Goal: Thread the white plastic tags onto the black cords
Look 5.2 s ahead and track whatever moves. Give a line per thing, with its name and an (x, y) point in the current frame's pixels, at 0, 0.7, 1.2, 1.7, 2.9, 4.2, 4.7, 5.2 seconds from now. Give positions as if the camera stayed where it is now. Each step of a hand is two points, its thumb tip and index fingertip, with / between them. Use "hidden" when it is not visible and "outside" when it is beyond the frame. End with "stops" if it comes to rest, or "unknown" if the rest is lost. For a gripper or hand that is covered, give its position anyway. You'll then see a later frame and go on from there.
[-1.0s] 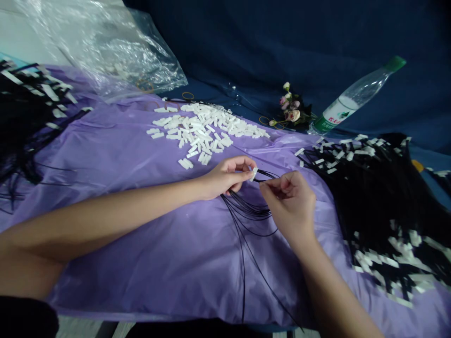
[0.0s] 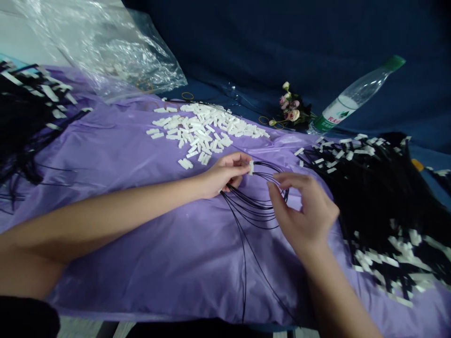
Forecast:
looped black cords with white tags: (256, 197) (258, 180) (260, 183) (257, 195) (255, 201) (256, 183) (257, 189) (255, 197)
left hand: (254, 167)/(251, 164) (246, 156)/(242, 157) (248, 159)/(245, 156) (251, 165)/(249, 160) (255, 171)/(253, 169) (252, 163)/(249, 162) (250, 165)/(248, 164) (253, 169)/(251, 166)
right hand: (273, 193)/(278, 193) (262, 236)/(254, 246) (417, 197)/(412, 183) (272, 192)/(289, 170) (274, 188)/(268, 183) (256, 209)/(251, 205) (370, 166)/(362, 163) (265, 188)/(277, 168)

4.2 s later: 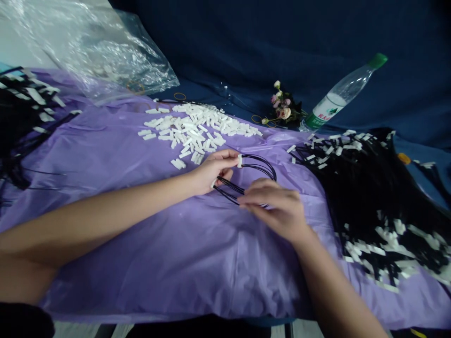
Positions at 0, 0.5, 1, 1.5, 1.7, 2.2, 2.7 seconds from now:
looped black cords with white tags: (247, 180) (248, 186) (246, 194) (246, 197) (246, 199) (242, 198) (256, 180)
left hand: (243, 161)/(240, 160) (241, 163)/(239, 162) (244, 167)/(242, 164) (247, 170)/(246, 166) (247, 172)/(247, 168) (246, 168)/(244, 167) (246, 154)/(237, 151)
right hand: (246, 205)/(241, 202) (352, 160)/(345, 157) (256, 185)/(267, 166) (254, 185)/(265, 167) (254, 185)/(263, 169) (250, 180)/(257, 170) (291, 165)/(274, 178)

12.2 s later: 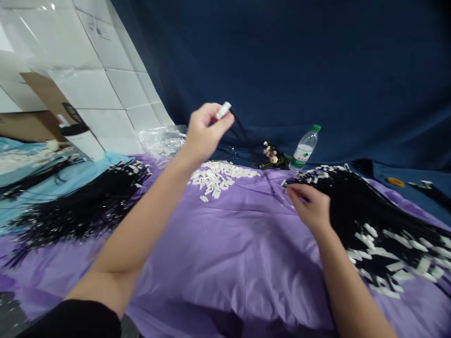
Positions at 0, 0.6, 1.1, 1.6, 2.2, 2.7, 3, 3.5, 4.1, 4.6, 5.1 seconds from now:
small set of black cords with a white end: (250, 148) (274, 216) (270, 217) (274, 218) (279, 219) (277, 216) (274, 214) (235, 220) (220, 249) (230, 246) (229, 248)
small white plastic tag: hidden hidden hidden (228, 185) (242, 199) (238, 195) (237, 194) (230, 188) (228, 188) (236, 193) (238, 194)
left hand: (228, 116)/(226, 124) (241, 194)/(240, 192) (239, 191)/(246, 195) unknown
right hand: (289, 192)/(287, 189) (220, 196)/(216, 195) unknown

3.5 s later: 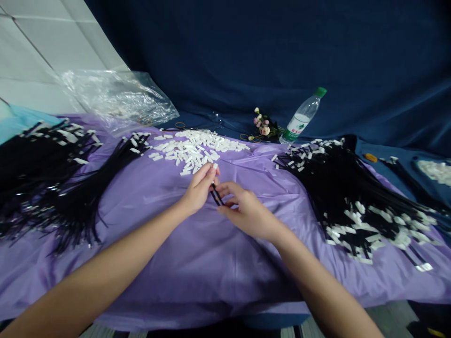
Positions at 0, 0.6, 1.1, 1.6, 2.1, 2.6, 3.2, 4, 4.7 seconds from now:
small set of black cords with a white end: (223, 207) (203, 244) (217, 238) stops
small white plastic tag: (215, 166) (213, 167) (222, 172) stops
left hand: (218, 169)/(218, 176) (215, 168)/(217, 177) (224, 172)/(228, 177) (225, 173)/(226, 177) stops
right hand: (221, 208)/(214, 191) (212, 199)/(222, 196) (218, 202)/(229, 198) (218, 201)/(226, 193) (216, 200)/(225, 192) (221, 197)/(229, 190) (222, 197)/(229, 193) (261, 164)/(266, 162) (239, 186)/(239, 172)

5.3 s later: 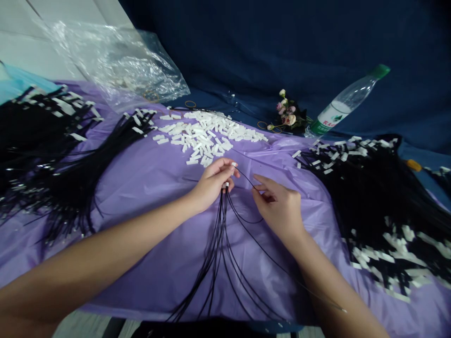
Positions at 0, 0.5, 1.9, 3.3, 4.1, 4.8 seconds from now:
small white plastic tag: (234, 165) (234, 168) (244, 181) (240, 178) stops
left hand: (236, 168)/(236, 167) (236, 169)/(237, 172) (247, 183)/(245, 186) (245, 177)/(243, 178) stops
right hand: (258, 190)/(253, 176) (251, 193)/(247, 177) (255, 186)/(254, 183) (277, 188)/(274, 190) (255, 196)/(272, 202) (231, 216)/(232, 223)

